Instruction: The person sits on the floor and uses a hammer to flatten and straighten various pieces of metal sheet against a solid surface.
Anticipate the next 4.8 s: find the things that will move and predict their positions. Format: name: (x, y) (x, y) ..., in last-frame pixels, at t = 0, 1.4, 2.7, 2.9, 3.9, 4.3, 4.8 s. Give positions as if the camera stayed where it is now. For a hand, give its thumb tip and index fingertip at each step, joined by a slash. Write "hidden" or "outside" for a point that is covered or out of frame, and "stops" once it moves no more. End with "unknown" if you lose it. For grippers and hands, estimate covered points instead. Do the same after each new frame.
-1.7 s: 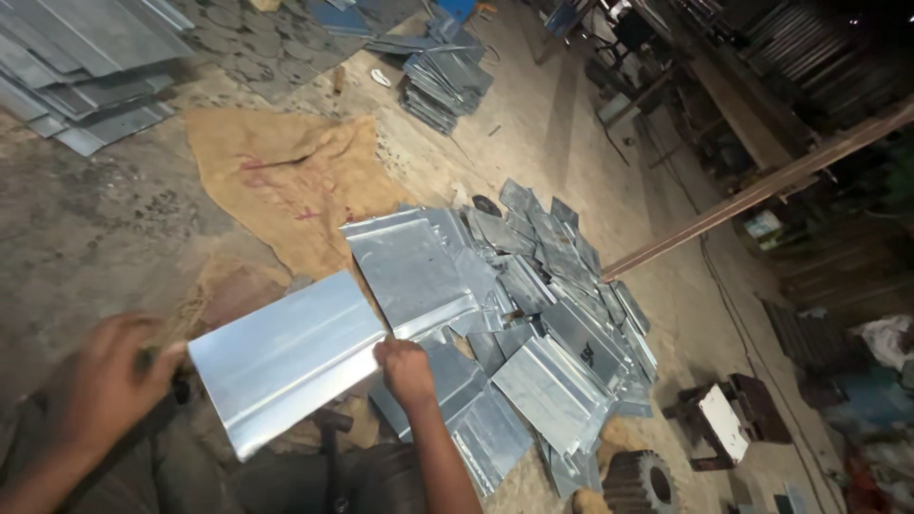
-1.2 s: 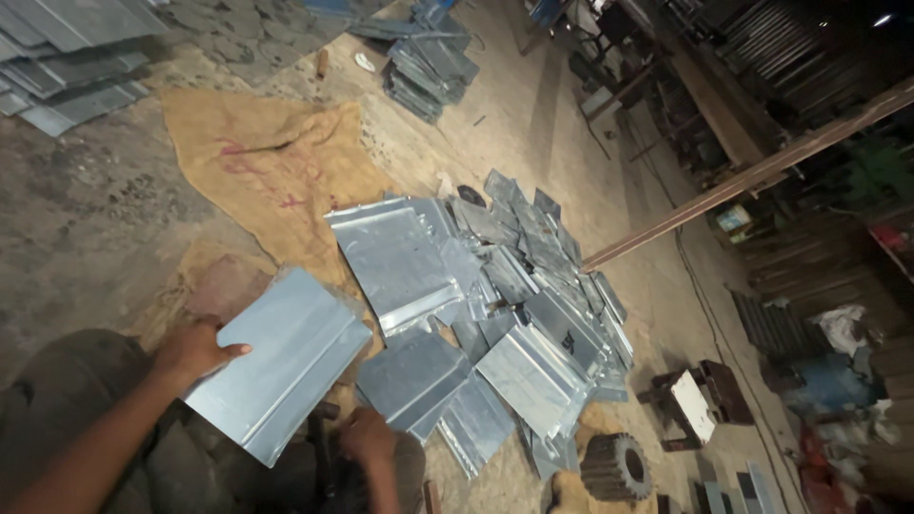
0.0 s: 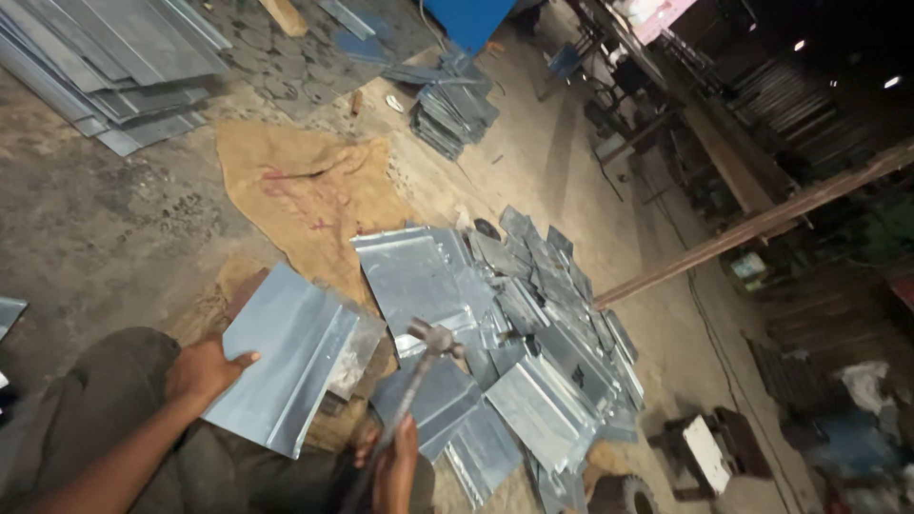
hammer: (408, 388) (576, 351) (392, 364) (457, 343) (542, 367) (369, 377) (544, 345)
right hand: (398, 422)/(397, 416) (513, 368)/(498, 350) (393, 364)/(388, 371) (445, 365)/(435, 375) (511, 372)/(500, 371) (377, 375)/(383, 382) (490, 354)/(486, 346)

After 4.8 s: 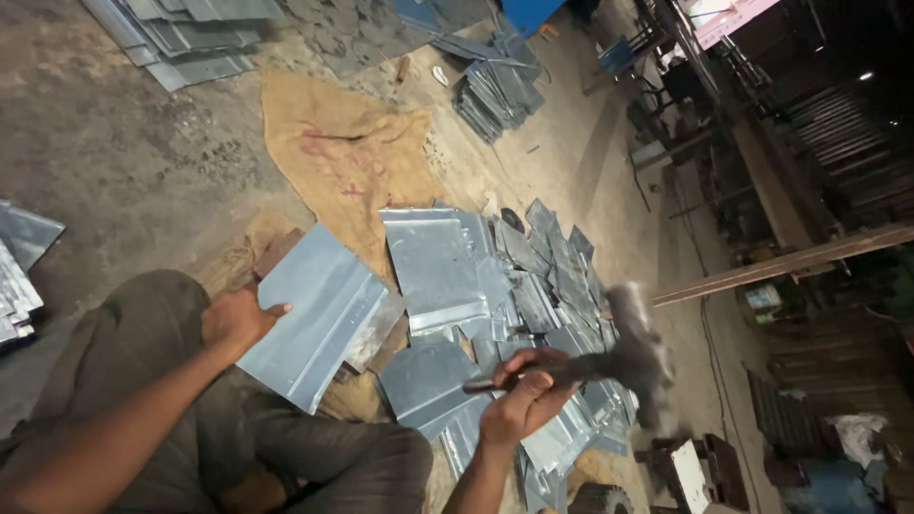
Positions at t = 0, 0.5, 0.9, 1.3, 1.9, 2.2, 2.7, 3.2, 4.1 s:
ribbed galvanized metal sheet: (311, 317) (315, 321) (317, 310) (318, 309) (323, 308) (329, 290) (332, 294) (332, 284) (339, 269)
hammer: (586, 368) (441, 348) (514, 381) (479, 368) (399, 361) (560, 374) (413, 350) (484, 374) (549, 351)
left hand: (289, 308)/(257, 295) (293, 313)/(257, 302) (296, 302)/(257, 289) (296, 301)/(260, 288) (303, 297)/(267, 293) (305, 286)/(275, 269) (310, 288)/(278, 275) (307, 286)/(280, 259) (314, 276)/(282, 262)
right hand: (537, 373)/(531, 362) (440, 369)/(435, 380) (479, 370)/(470, 362) (469, 392)/(457, 404) (402, 377)/(405, 386) (532, 384)/(510, 381) (410, 370)/(409, 380) (479, 391)/(454, 390) (506, 365)/(490, 353)

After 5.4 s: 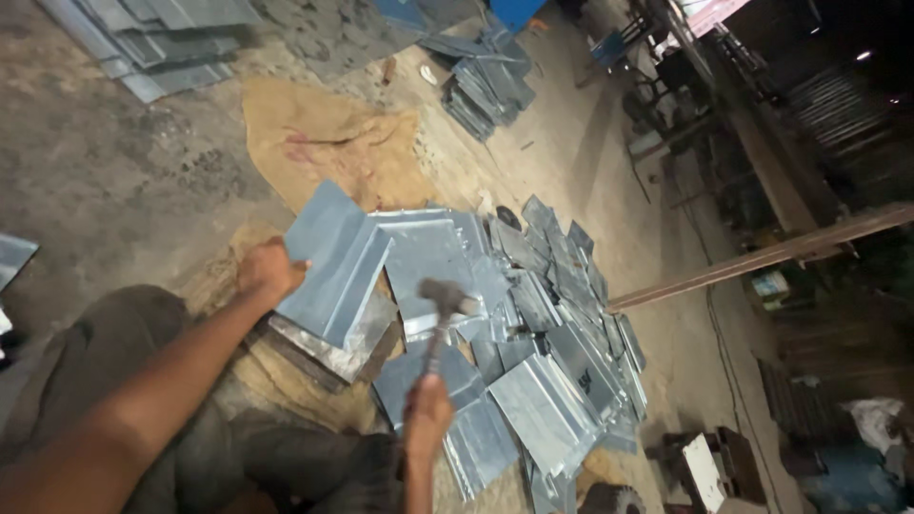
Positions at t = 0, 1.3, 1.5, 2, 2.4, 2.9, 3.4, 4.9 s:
ribbed galvanized metal sheet: (330, 263) (319, 263) (315, 262) (311, 259) (313, 259) (312, 262) (309, 278) (309, 298)
hammer: (436, 347) (377, 366) (455, 356) (376, 369) (499, 383) (423, 357) (376, 383) (388, 373)
left hand: (310, 264)/(281, 251) (294, 263)/(260, 259) (288, 263)/(254, 260) (287, 263)/(253, 259) (288, 262)/(254, 258) (287, 263)/(252, 261) (285, 277)/(250, 271) (282, 301)/(253, 280)
right hand: (435, 379)/(416, 394) (386, 393)/(375, 409) (447, 393)/(430, 408) (382, 397)/(371, 418) (459, 402)/(443, 397) (422, 401)/(411, 399) (381, 409)/(386, 397) (389, 418)/(386, 414)

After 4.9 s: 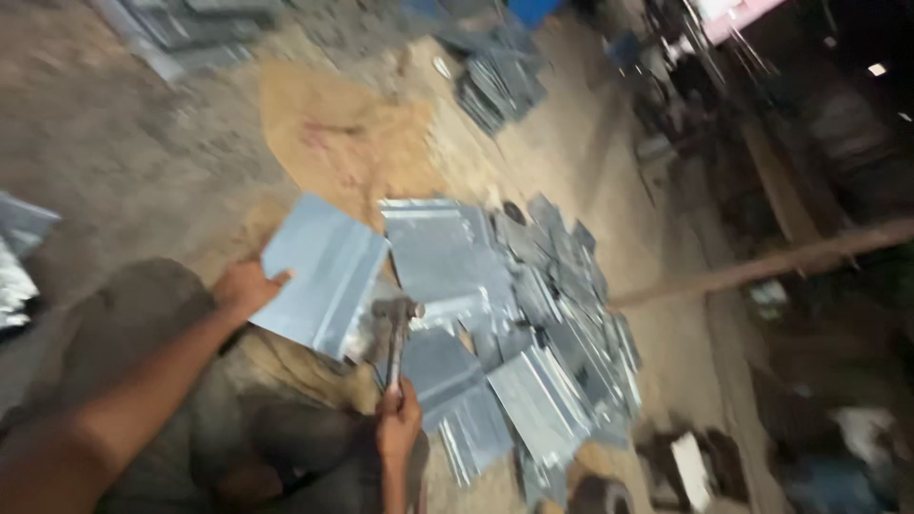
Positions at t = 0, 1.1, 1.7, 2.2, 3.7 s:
ribbed galvanized metal sheet: (318, 276) (330, 261) (337, 246) (334, 260) (316, 287)
hammer: (394, 350) (463, 348) (445, 336) (442, 334) (460, 332)
left hand: (292, 277)/(264, 256) (311, 265)/(268, 244) (318, 253)/(279, 235) (316, 264)/(278, 238) (296, 291)/(257, 263)
right hand: (395, 393)/(391, 389) (434, 375)/(442, 359) (429, 373)/(432, 359) (433, 371)/(433, 359) (450, 377)/(444, 375)

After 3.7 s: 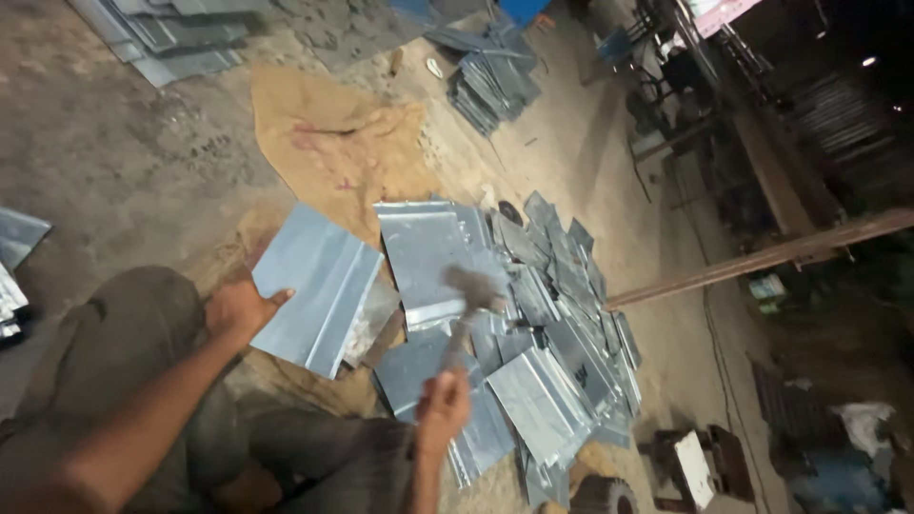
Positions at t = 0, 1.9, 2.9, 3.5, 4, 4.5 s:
ribbed galvanized metal sheet: (314, 290) (308, 313) (309, 327) (297, 323) (303, 326) (307, 329)
hammer: (458, 334) (463, 361) (439, 344) (396, 334) (418, 328) (465, 308)
left hand: (295, 294)/(256, 266) (284, 320)/(237, 307) (283, 329)/(241, 321) (281, 327)/(245, 308) (283, 331)/(243, 320) (289, 331)/(248, 319)
right hand: (448, 379)/(442, 378) (420, 371)/(417, 377) (427, 367)/(412, 378) (405, 353)/(399, 364) (403, 350)/(396, 358) (441, 342)/(427, 344)

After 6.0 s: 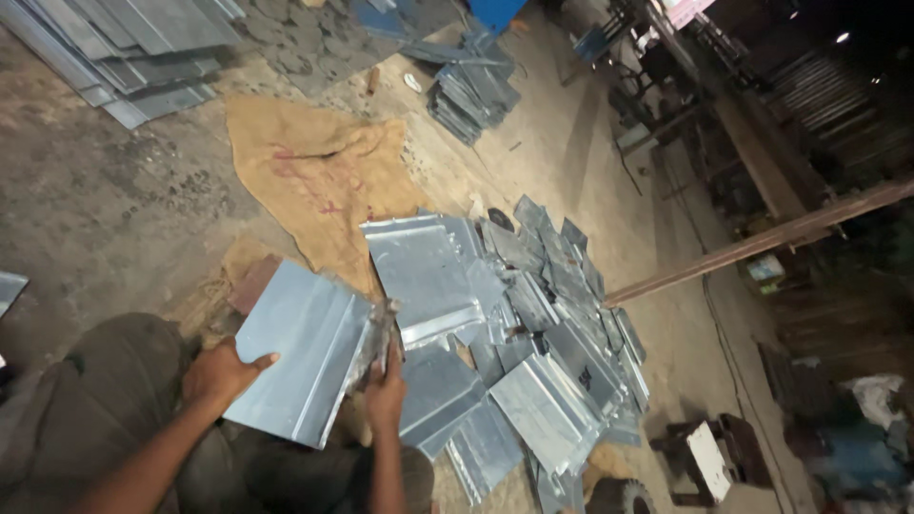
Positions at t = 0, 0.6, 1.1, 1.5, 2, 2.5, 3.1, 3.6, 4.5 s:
ribbed galvanized metal sheet: (299, 353) (293, 361) (293, 359) (297, 355) (303, 347) (309, 339) (310, 336) (317, 326) (320, 310)
hammer: (386, 343) (390, 340) (390, 345) (448, 334) (434, 348) (424, 342) (416, 361) (399, 363) (448, 360)
left hand: (278, 357)/(238, 349) (274, 367)/(235, 358) (272, 365)/(231, 356) (274, 362)/(232, 355) (280, 351)/(237, 349) (286, 341)/(246, 342) (289, 339)/(246, 335) (293, 327)/(249, 325) (298, 312)/(261, 304)
right hand: (382, 355)/(400, 332) (380, 363)/(396, 337) (385, 364)/(399, 342) (421, 362)/(446, 345) (408, 383)/(432, 360) (411, 378)/(431, 353) (402, 390)/(422, 368) (391, 389)/(406, 366) (422, 387)/(446, 366)

